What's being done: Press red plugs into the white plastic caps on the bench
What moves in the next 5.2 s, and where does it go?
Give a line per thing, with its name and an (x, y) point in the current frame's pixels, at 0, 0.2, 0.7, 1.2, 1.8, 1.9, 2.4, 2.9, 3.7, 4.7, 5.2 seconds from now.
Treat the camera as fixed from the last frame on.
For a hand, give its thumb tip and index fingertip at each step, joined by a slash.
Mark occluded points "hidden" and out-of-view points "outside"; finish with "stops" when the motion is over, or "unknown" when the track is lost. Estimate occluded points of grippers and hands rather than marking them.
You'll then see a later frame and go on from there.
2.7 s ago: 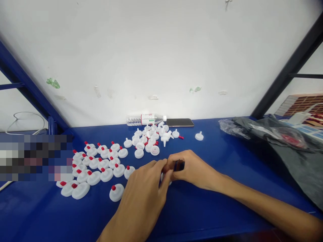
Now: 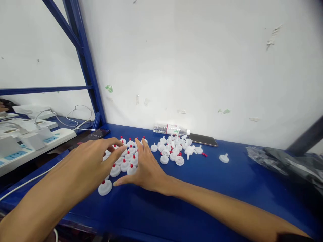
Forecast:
bunch of white caps with red plugs: (120, 160) (130, 156) stops
white plastic cap: (165, 159) (165, 160) (167, 161) (172, 174) (175, 172) (175, 172) (176, 172) (177, 171) (185, 181) (170, 175) (160, 171)
small red plug: (204, 154) (204, 154) hidden hidden (208, 152) (209, 153) hidden hidden (188, 175) (167, 170) (155, 166)
white plastic cap: (224, 159) (224, 159) (224, 159) (224, 159) (224, 159) (224, 159) (224, 159) (224, 159) (224, 159) (225, 157) (201, 173)
small red plug: (206, 155) (206, 155) hidden hidden (206, 155) (207, 156) (208, 158) (234, 172) stops
left hand: (123, 146)/(123, 146) (135, 145)/(135, 148) (168, 161)/(167, 160) (174, 176)/(173, 175) (176, 175)/(177, 175) (177, 174)/(177, 173) (176, 174)/(175, 175) (176, 173)/(175, 175) (182, 185)/(180, 182) unknown
right hand: (115, 185)/(137, 139) (147, 157)/(148, 137) (206, 148)/(200, 144) (207, 152)/(207, 155) (219, 158)/(209, 158) (220, 159)/(209, 158) (214, 157)/(210, 158) (214, 153)/(211, 157) (186, 179)/(183, 177) (224, 153)/(226, 155) (202, 171)/(202, 174)

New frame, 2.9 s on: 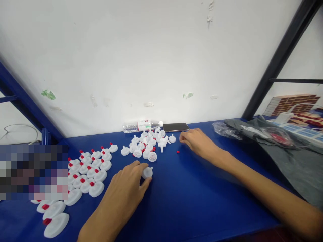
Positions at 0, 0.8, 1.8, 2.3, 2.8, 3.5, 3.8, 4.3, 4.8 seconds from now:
white plastic cap: (147, 173) (156, 181) (131, 184) (116, 186) stops
small red plug: hidden (155, 175) (128, 179) (114, 180) stops
white plastic cap: (194, 142) (194, 142) (196, 140) (171, 166) (154, 175) (154, 175) (158, 175) (160, 175) (161, 174)
small red plug: (178, 152) (178, 152) (178, 152) (178, 152) (178, 152) (173, 161) (170, 166) (163, 165) (159, 160)
left hand: (147, 175)/(148, 176) (155, 185)/(154, 182) unknown
right hand: (184, 140)/(182, 145) (154, 179)/(152, 178) (193, 137)/(195, 138) (171, 164)/(172, 166) (180, 148)/(180, 146) (187, 160)/(181, 160) (171, 164)/(160, 163) (163, 165)/(159, 164) (161, 162)/(157, 160)

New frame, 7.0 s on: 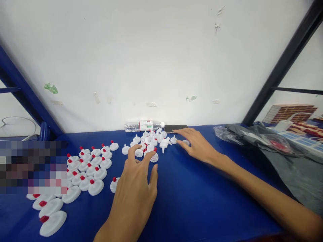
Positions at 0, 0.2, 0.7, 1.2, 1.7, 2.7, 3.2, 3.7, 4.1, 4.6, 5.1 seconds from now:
white plastic cap: (154, 157) (154, 158) (159, 167) (157, 175) (156, 174) (156, 177) (155, 175) (157, 173) (165, 160) (181, 153) (181, 152)
small red plug: hidden hidden hidden hidden hidden (160, 167) (161, 165) (162, 164) (168, 152) (182, 147) (181, 147)
white plastic cap: hidden hidden hidden (153, 158) (163, 161) (169, 161) (173, 160) (173, 160) (173, 160) (173, 160) (169, 158)
left hand: (153, 163)/(156, 155) (153, 163)/(157, 156) (162, 168)/(163, 160) (155, 176)/(155, 178) (154, 176)/(155, 173) (153, 180)/(155, 169) (155, 178)/(155, 176) (159, 177)/(160, 172) (165, 173)/(156, 149) (159, 172)/(160, 167) (158, 175)/(158, 155)
right hand: (179, 141)/(174, 131) (178, 144)/(170, 139) (163, 159)/(160, 157) (167, 163)/(151, 158) (165, 160)/(161, 159) (162, 168)/(158, 169) (163, 166)/(162, 166) (161, 165)/(159, 165) (168, 154)/(166, 153) (181, 149)/(179, 148) (169, 161)/(161, 156)

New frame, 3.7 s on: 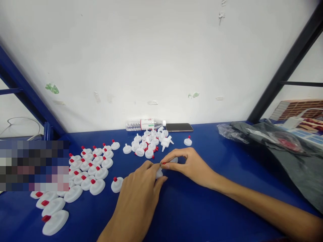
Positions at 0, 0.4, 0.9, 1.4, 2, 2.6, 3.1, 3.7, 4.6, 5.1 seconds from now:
white plastic cap: (159, 173) (166, 160) (183, 152) (183, 151) (183, 151) (183, 151) (183, 151) hidden hidden hidden
small red plug: (163, 163) (170, 151) (184, 146) (184, 146) (183, 146) hidden hidden hidden hidden hidden
white plastic cap: (174, 160) (174, 160) (174, 160) (171, 158) (162, 168) (157, 176) (153, 173) (152, 170) (155, 169) (166, 167)
small red plug: hidden hidden hidden hidden hidden hidden (152, 154) (153, 160) (153, 162) (167, 158)
left hand: (160, 177)/(162, 171) (167, 172)/(157, 149) (161, 172)/(162, 167) (160, 174)/(159, 154) (161, 171)/(165, 166) (157, 180)/(154, 174) (150, 178)/(151, 174) (150, 176)/(150, 172) (152, 173)/(147, 150) (158, 175)/(157, 151)
right hand: (163, 165)/(161, 164) (169, 154)/(167, 152) (184, 148)/(181, 146) (171, 160)/(163, 156) (166, 159)/(155, 169) (152, 159)/(151, 155) (152, 158)/(152, 154) (153, 160)/(152, 162) (152, 165)/(153, 167) (159, 164)/(168, 171)

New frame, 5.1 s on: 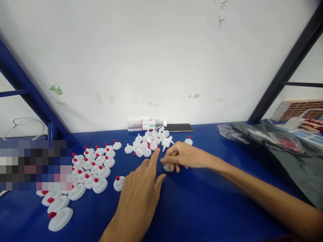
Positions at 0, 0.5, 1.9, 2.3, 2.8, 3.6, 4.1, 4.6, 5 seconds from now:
white plastic cap: (167, 167) (179, 160) stops
small red plug: (168, 157) (180, 154) stops
white plastic cap: (167, 142) (167, 142) (155, 170) (154, 172) (155, 168) (155, 167) (159, 170) (179, 178) (183, 176)
small red plug: hidden (157, 149) (158, 149) (159, 152) (156, 160) (153, 159) (158, 163) (167, 166) (175, 168)
left hand: (158, 175)/(158, 151) (158, 171)/(157, 152) (153, 173)/(154, 167) (153, 175)/(151, 174) (155, 172)/(152, 170) (156, 170)/(152, 167) (160, 174)/(157, 168) (137, 172)/(143, 162) (141, 174)/(149, 176)
right hand: (160, 163)/(168, 171) (169, 152)/(171, 154) (162, 148)/(160, 149) (161, 153)/(159, 152) (157, 162)/(157, 162) (154, 162)/(154, 163) (161, 168)/(157, 169) (181, 179)/(179, 178) (184, 175)/(179, 174)

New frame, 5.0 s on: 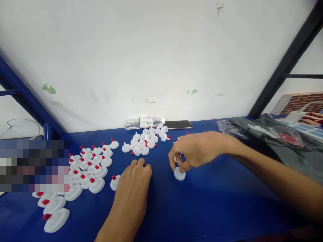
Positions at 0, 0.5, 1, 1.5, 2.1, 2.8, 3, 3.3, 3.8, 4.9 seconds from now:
small red plug: (172, 166) (180, 168) stops
white plastic cap: (163, 136) (163, 136) (162, 137) (158, 153) (154, 153) (170, 148) (192, 152) (195, 154) (198, 149) (198, 152)
small red plug: hidden hidden hidden hidden (153, 147) (169, 140) hidden hidden hidden (200, 146)
left hand: (138, 173)/(147, 174) (145, 171)/(152, 171) (152, 159)/(160, 151) (151, 156)/(157, 151) (155, 156)/(156, 139) (158, 158)/(162, 143) (155, 159)/(164, 147) (154, 160)/(163, 148) (156, 160)/(164, 152) (157, 157)/(156, 140)
right hand: (181, 173)/(176, 172) (166, 137)/(163, 133) (159, 138)/(166, 139) (153, 151)/(162, 152) (154, 163)/(146, 155) (171, 157)/(165, 151) (193, 163)/(190, 157) (199, 166)/(199, 161) (199, 158)/(196, 153) (167, 138)/(165, 130)

